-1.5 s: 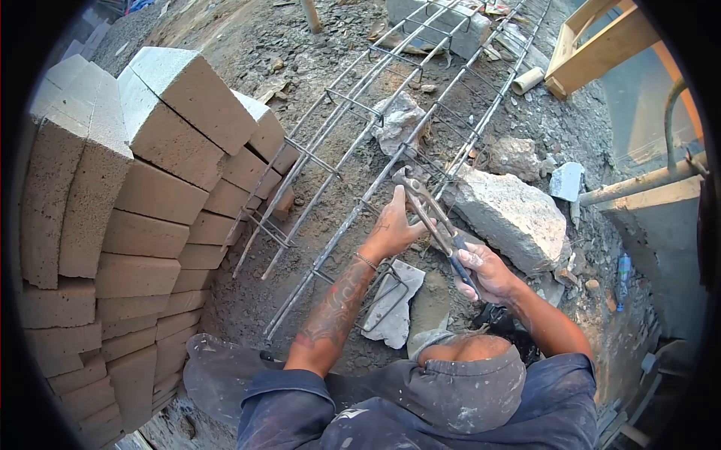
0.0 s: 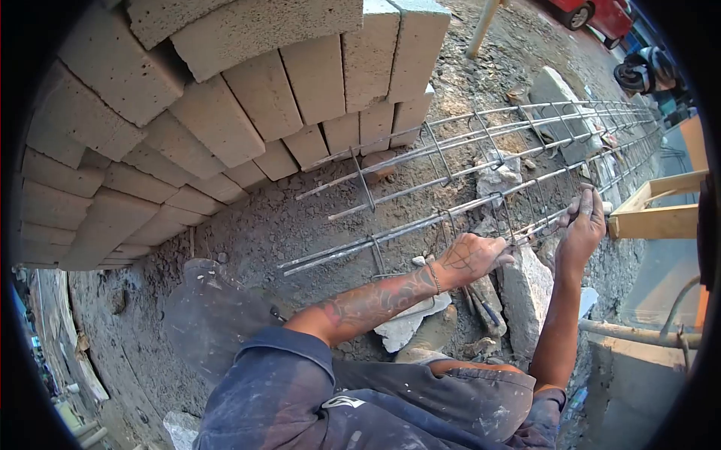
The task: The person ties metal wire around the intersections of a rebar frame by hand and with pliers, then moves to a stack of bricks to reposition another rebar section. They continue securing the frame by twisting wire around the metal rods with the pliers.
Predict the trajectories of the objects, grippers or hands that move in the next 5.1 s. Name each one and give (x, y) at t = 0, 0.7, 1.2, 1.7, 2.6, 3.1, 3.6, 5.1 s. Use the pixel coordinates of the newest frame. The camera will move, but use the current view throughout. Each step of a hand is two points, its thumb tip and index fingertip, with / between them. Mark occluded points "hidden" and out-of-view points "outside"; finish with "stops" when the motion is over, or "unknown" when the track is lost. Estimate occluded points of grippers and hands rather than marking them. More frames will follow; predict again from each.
short piece of thin tie wire: (543, 225) (474, 209) (431, 228) (425, 223) (425, 207) (413, 229) (391, 203) (381, 206)
left hand: (510, 266)/(494, 256) (373, 181)/(364, 193) (384, 177)/(381, 192) (391, 180)/(386, 179) (434, 191)/(426, 199) (389, 198)/(373, 173) (388, 185)/(383, 179) (380, 216)/(368, 209)
right hand: (587, 191)/(579, 183) (477, 190)/(468, 188) (431, 216)/(424, 216) (428, 214)/(421, 214) (427, 223)/(423, 217) (411, 232)/(408, 230) (397, 208)/(394, 206) (387, 207)/(392, 201)

